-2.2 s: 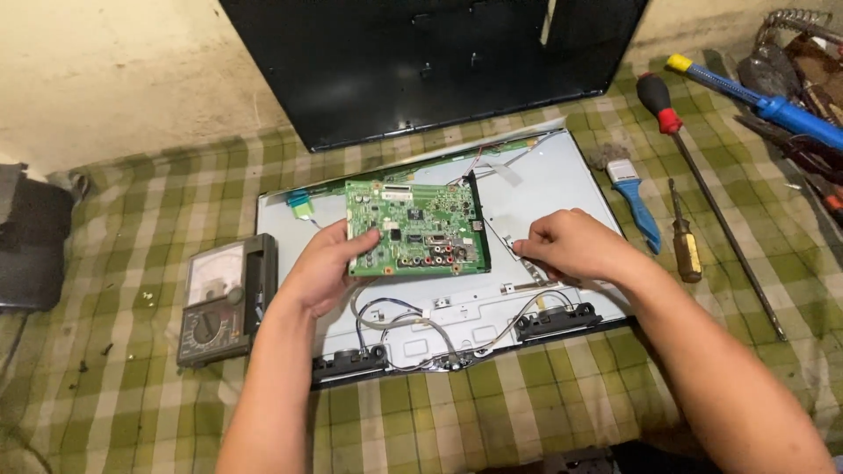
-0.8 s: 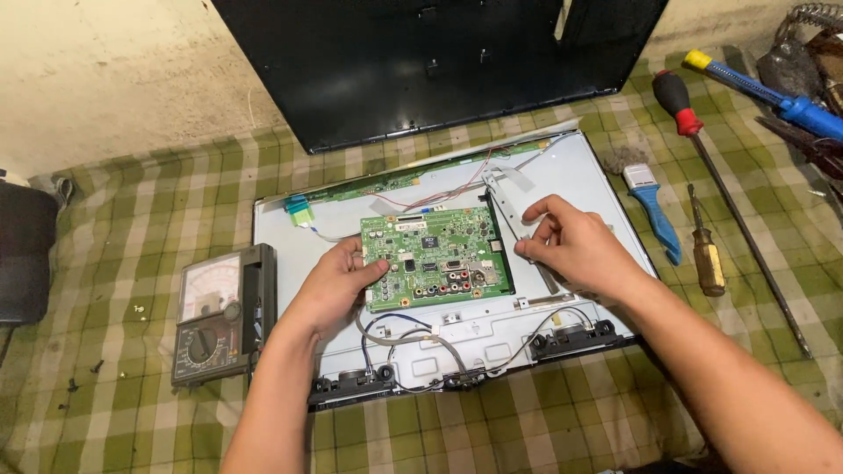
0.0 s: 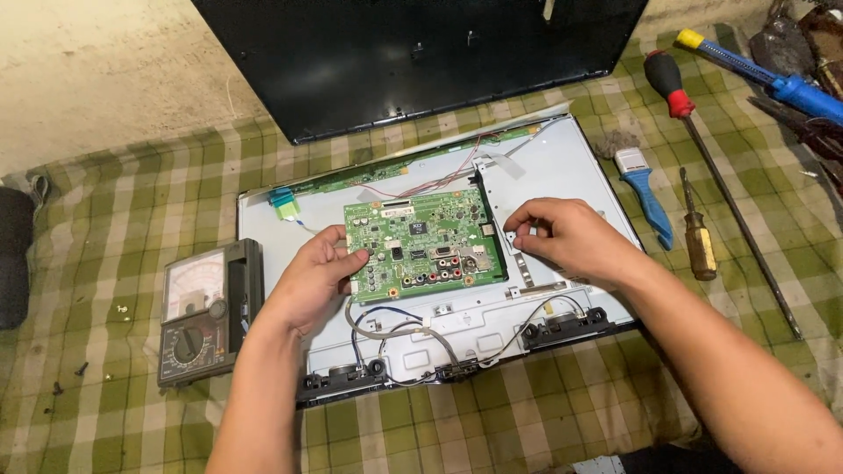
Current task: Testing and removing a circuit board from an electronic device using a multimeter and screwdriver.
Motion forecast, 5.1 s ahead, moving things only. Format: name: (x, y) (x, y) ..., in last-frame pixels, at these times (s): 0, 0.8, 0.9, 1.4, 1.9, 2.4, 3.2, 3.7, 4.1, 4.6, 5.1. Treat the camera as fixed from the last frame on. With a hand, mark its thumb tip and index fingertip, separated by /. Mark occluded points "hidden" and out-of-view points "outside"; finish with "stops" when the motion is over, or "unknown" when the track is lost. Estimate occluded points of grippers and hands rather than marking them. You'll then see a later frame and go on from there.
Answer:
green circuit board: (424, 242) (437, 237) (439, 237) (472, 247) (434, 232) (406, 218) (389, 218) (438, 222) (396, 208) (404, 215) (410, 218)
long silver metal bracket: (503, 224) (512, 230) (512, 229) (512, 217) (512, 206) (511, 195) (493, 238) (496, 243) (498, 248) (502, 245) (510, 259)
left hand: (365, 255)/(364, 240) (374, 258)/(373, 239) (373, 258)/(372, 239) (394, 271)/(402, 256) (354, 229)/(359, 225) (330, 224)/(332, 225) (309, 224)/(310, 226) (363, 238)/(369, 226) (319, 225)/(322, 221) (329, 227)/(331, 222) (334, 229)/(336, 224)
right hand: (523, 245)/(510, 233) (522, 242)/(518, 246) (524, 241)/(517, 247) (533, 230)/(527, 221) (547, 205)/(516, 202) (518, 228)/(521, 183) (501, 250)/(493, 228) (525, 210)/(501, 196) (501, 252)/(491, 244) (511, 241)/(504, 236) (509, 250)/(500, 229)

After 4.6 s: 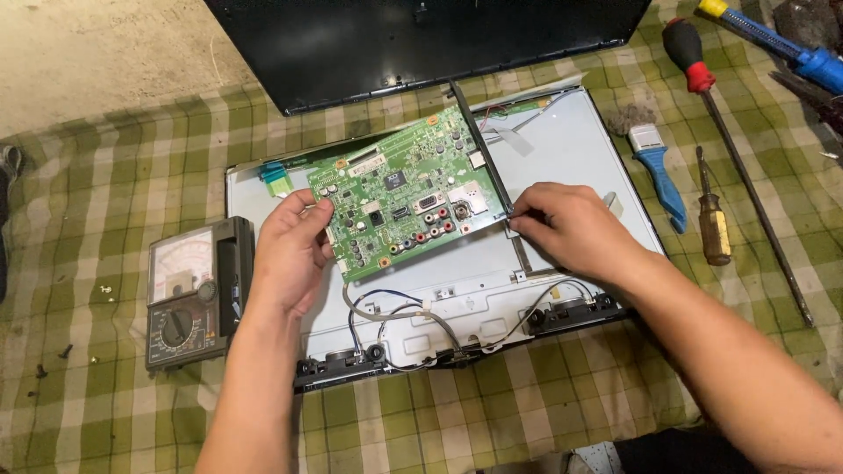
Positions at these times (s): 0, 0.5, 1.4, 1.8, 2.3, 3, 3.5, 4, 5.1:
green circuit board: (406, 192) (412, 196) (439, 231) (442, 231) (447, 236) (442, 236) (440, 240) (440, 239) (467, 235)
long silver metal bracket: (510, 226) (518, 241) (687, 102) (666, 132) stops
left hand: (325, 204)/(327, 199) (331, 207)/(333, 201) (374, 230)/(365, 219) (377, 235)/(360, 210) (380, 241)/(360, 216) (373, 243)/(353, 215) (373, 246)/(353, 217) (372, 243)/(351, 212) (403, 264)/(388, 207)
right hand: (519, 222)/(512, 216) (517, 231)/(508, 209) (721, 127)/(705, 118) (567, 186)/(563, 187) (524, 232)/(530, 231) (517, 230)/(521, 233) (515, 235)/(520, 236) (519, 227)/(521, 230) (536, 226)/(550, 231)

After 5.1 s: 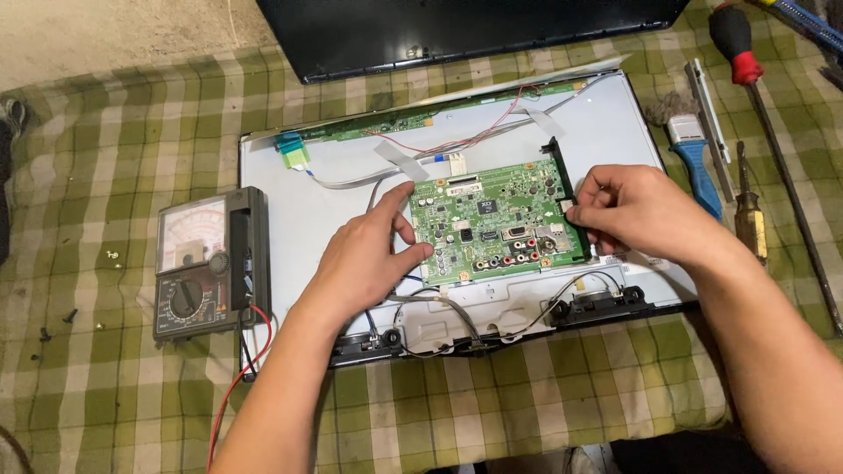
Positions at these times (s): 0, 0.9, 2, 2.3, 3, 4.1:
left hand: (427, 248)/(413, 186) (427, 254)/(420, 195) (422, 295)/(409, 280) (412, 281)/(406, 283) (429, 261)/(384, 292) (443, 277)/(412, 271)
right hand: (568, 216)/(584, 222) (566, 222)/(583, 225) (561, 230)/(581, 222) (515, 283)/(495, 227) (519, 278)/(505, 231) (660, 154)/(644, 164)

